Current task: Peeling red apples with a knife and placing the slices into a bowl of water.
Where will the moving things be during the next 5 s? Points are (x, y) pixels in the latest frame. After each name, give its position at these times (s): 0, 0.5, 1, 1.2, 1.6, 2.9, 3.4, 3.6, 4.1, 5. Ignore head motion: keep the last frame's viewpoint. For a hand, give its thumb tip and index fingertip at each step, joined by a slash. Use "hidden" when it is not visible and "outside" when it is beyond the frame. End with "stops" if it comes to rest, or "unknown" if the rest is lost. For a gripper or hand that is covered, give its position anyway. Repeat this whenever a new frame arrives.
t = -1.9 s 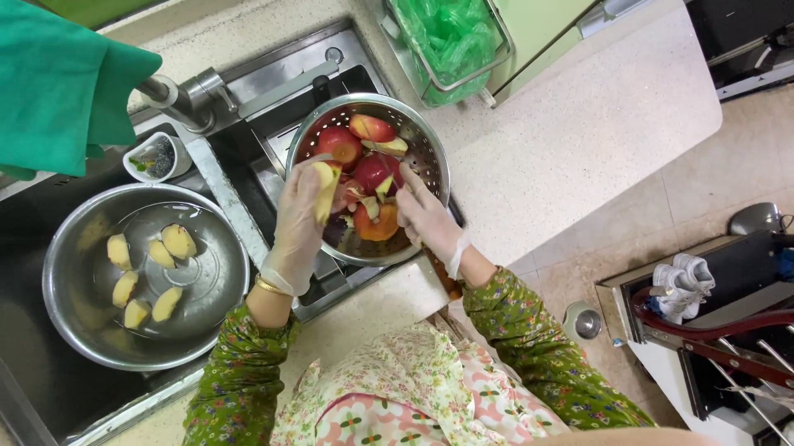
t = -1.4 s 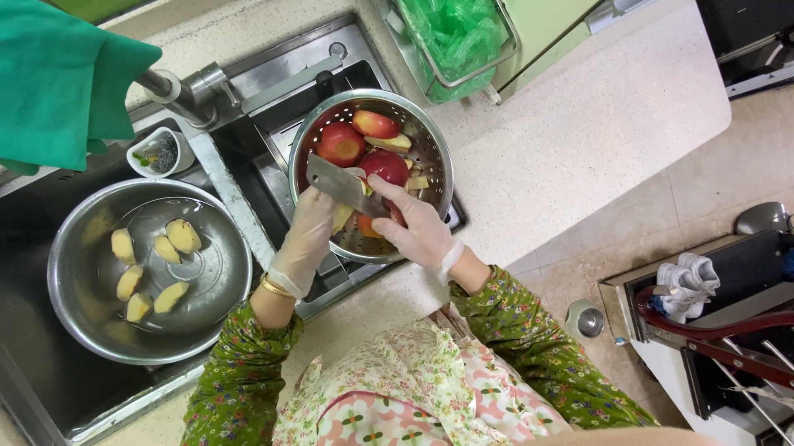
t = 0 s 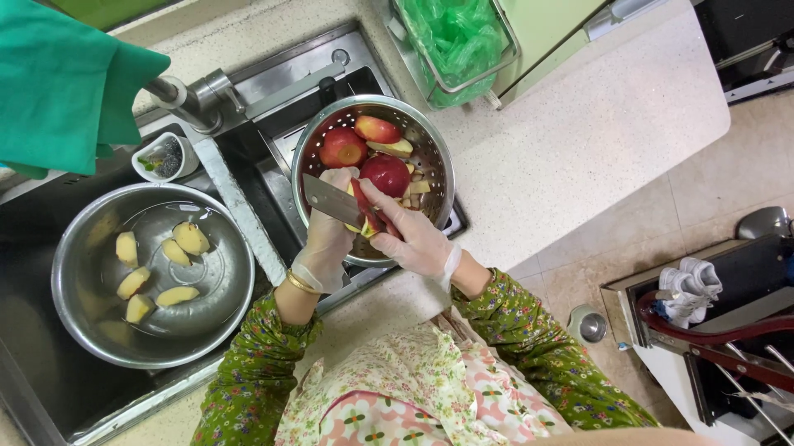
knife with wooden handle: (362, 217) (376, 209) (369, 215) (366, 212) (393, 216) (375, 223) (383, 215) (397, 211) (372, 218) (372, 222)
apple wedge: (356, 207) (359, 221) (353, 206) (359, 214) (368, 221) (353, 186) (365, 207) (371, 206) (350, 180) (346, 182)
left hand: (342, 175)/(346, 173) (346, 177)/(362, 179) (348, 200)/(357, 177) (350, 194)/(356, 173) (359, 216)/(368, 191) (340, 189)/(351, 163) (351, 204)/(358, 173) (352, 199)/(370, 176) (327, 183)/(337, 167) (315, 177)/(332, 168)
right hand: (372, 241)/(370, 182) (378, 226)/(367, 190) (374, 233)/(371, 187) (369, 224)/(370, 187) (382, 213)/(372, 182) (375, 238)/(386, 177) (376, 221)/(378, 178) (388, 204)/(384, 184) (371, 240)/(378, 183) (367, 242)/(375, 186)

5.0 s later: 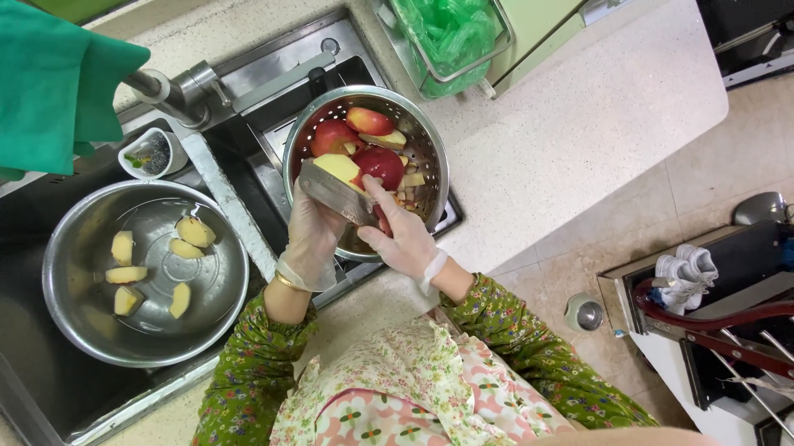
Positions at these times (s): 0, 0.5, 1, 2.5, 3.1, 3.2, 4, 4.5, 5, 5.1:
knife with wooden handle: (367, 214) (423, 204) (427, 204) (386, 193) (401, 203) (403, 206) (386, 199) (359, 198) (372, 195) (372, 190)
apple wedge: (339, 175) (184, 232) (180, 241) stops
apple wedge: (368, 121) (368, 121) (373, 116) (367, 174) (348, 169) (337, 165) (334, 165) (351, 180) (353, 192) (356, 194)
left hand: (309, 170)/(325, 160) (194, 223)/(181, 209) (353, 136)/(371, 107) (358, 172)/(359, 147) (343, 174)/(336, 143) (334, 166)/(328, 143) (342, 171)/(326, 148) (325, 148)/(345, 152) (341, 155)/(359, 152) (342, 155)/(362, 149)
right hand: (363, 235)/(370, 178) (422, 171)/(407, 159) (428, 174)/(412, 163) (389, 206)/(381, 168) (394, 177)/(381, 162) (396, 184)/(396, 161) (390, 183)/(373, 164) (363, 221)/(364, 170) (375, 215)/(365, 166) (375, 209)/(365, 170)

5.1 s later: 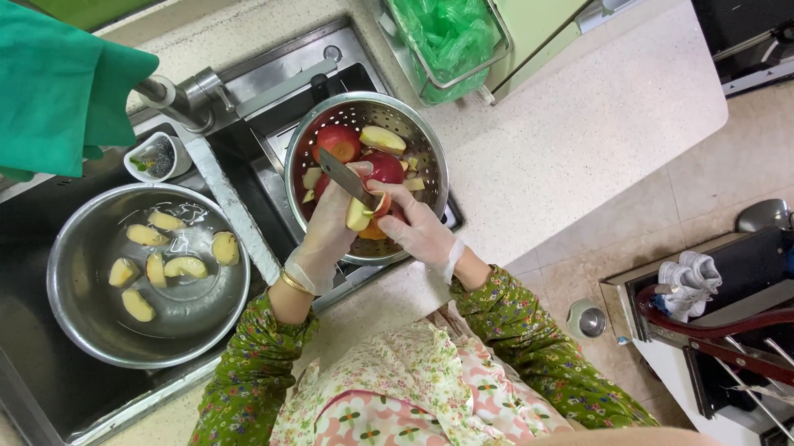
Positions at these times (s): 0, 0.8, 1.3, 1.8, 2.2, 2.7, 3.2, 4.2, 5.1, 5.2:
knife with wooden handle: (376, 207) (395, 218) (366, 225) (372, 220) (406, 221) (433, 211) (439, 207) (395, 223) (378, 202) (380, 203)
apple wedge: (360, 211) (370, 213) (344, 184) (348, 202) (293, 217) (234, 236) stops
apple wedge: (382, 139) (382, 139) (382, 139) (382, 139) (382, 139) (382, 139) (401, 142) (368, 178) (335, 188) (339, 181)
left hand: (346, 172)/(366, 166) (353, 223)/(370, 192) (327, 177)/(345, 167) (339, 190)/(346, 176) (295, 226)/(303, 195) (360, 153)/(353, 123) (402, 144)/(389, 127) (370, 192)/(354, 160) (351, 184)/(334, 175) (350, 183)/(332, 175)
right hand: (379, 226)/(369, 187) (399, 212)/(378, 192) (367, 240)/(373, 184) (373, 233)/(369, 190) (397, 201)/(386, 191) (432, 183)/(420, 165) (440, 182)/(432, 158) (389, 203)/(381, 170) (365, 212)/(387, 163) (375, 206)/(381, 168)

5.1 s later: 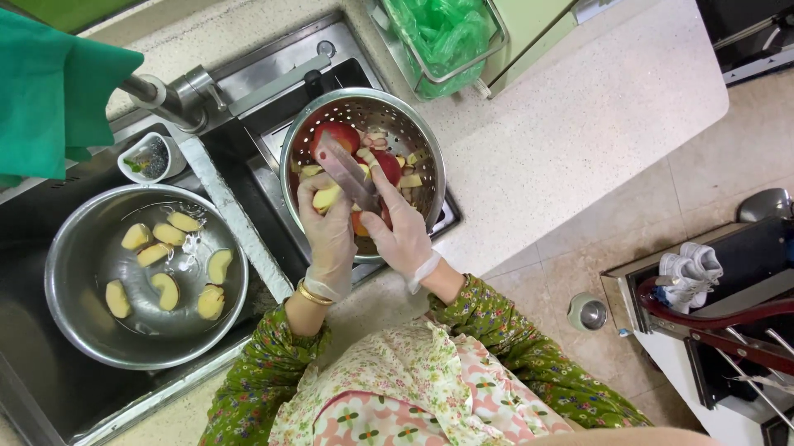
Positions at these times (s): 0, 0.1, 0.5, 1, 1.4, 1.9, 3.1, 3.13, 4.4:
knife with wooden handle: (373, 207) (377, 207) (361, 209) (355, 216) (365, 217) (371, 212) (393, 214) (394, 214) (367, 218)
apple wedge: (330, 195) (333, 187) (348, 187) (350, 202) (352, 210) (342, 211) (356, 208) (357, 209) (345, 181)
left hand: (347, 187)/(329, 179) (346, 187)/(328, 179) (330, 174)/(339, 172) (345, 174)/(342, 160) (333, 174)/(350, 170) (325, 169)/(346, 167) (355, 215)/(364, 184) (354, 216)/(365, 185) (329, 177)/(330, 169)
right hand: (361, 217)/(381, 168) (371, 211)/(376, 171) (371, 224)/(370, 185) (362, 240)/(360, 193) (369, 238)/(362, 188) (378, 223)/(385, 177) (385, 212)/(371, 181) (384, 212)/(370, 182) (364, 239)/(366, 184)

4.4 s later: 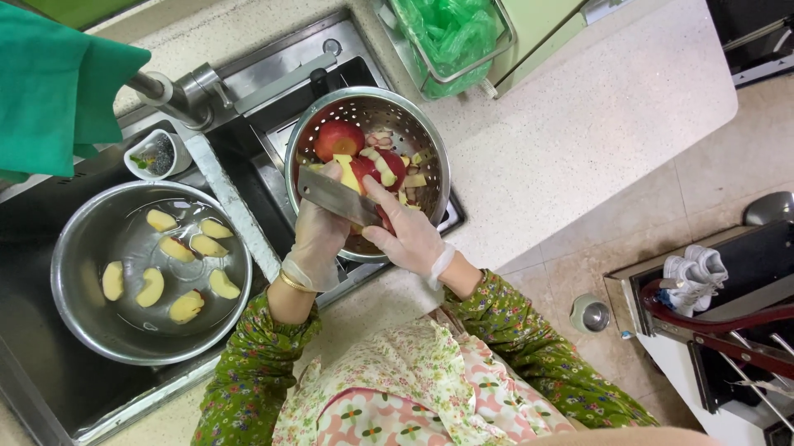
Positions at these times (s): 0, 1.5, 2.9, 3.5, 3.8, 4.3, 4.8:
knife with wooden handle: (370, 213) (429, 202) (439, 199) (429, 205) (433, 206) (412, 206) (385, 209)
apple wedge: (347, 176) (222, 228) (203, 264) stops
whole dark red apple: (382, 170) (382, 170) (395, 153) (378, 160) stops
red apple half: (339, 141) (339, 141) (339, 141) (353, 131) (363, 128) (366, 152) (358, 166)
left hand: (331, 172)/(333, 164) (241, 226)/(215, 204) (404, 179)/(389, 128) (342, 152)/(370, 128) (350, 141)/(376, 134) (345, 149)/(361, 120) (330, 156)/(350, 140)
right hand: (366, 235)/(369, 179) (422, 171)/(416, 158) (453, 168)/(427, 198) (435, 181)/(414, 174) (436, 183)/(414, 169) (417, 202)/(401, 172) (387, 219)/(385, 179)

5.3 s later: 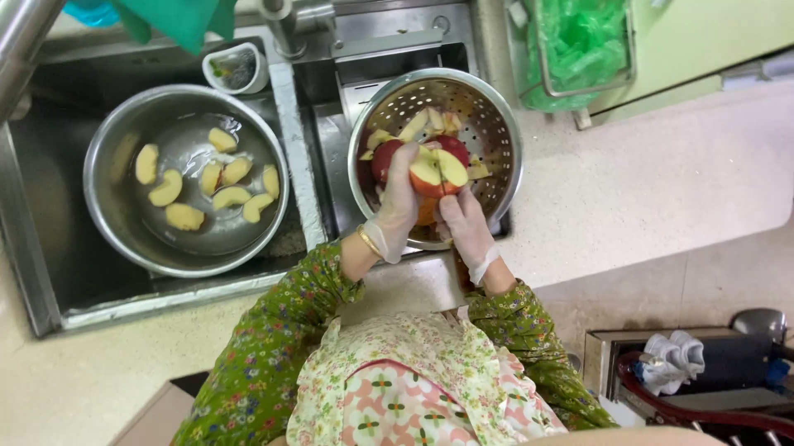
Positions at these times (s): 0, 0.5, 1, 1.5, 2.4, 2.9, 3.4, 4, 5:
knife with wooden handle: (448, 211) (455, 234) (444, 226) (434, 207) (467, 231) (437, 215) (457, 224) (463, 210) (464, 229)
red apple half: (437, 172) (427, 198) (431, 167) (429, 173) (420, 201) (424, 183) (435, 180) (416, 196) (424, 198)
red-skinned apple wedge: hidden hidden hidden hidden (463, 174) (483, 144) stops
left hand: (406, 145)/(432, 145) (423, 169)/(437, 175) (418, 147)/(438, 146) (415, 157)/(432, 151) (430, 178)/(447, 177) (427, 167)/(441, 163) (437, 186)/(434, 154) (415, 169)/(418, 154) (428, 177)/(440, 178)
right hand: (444, 200)/(444, 182) (450, 210)/(454, 179) (444, 229)/(452, 190) (434, 211)/(441, 182) (482, 191)/(453, 200) (437, 235)/(449, 183) (472, 205)/(460, 173) (456, 218)/(490, 168) (460, 224)/(448, 191)

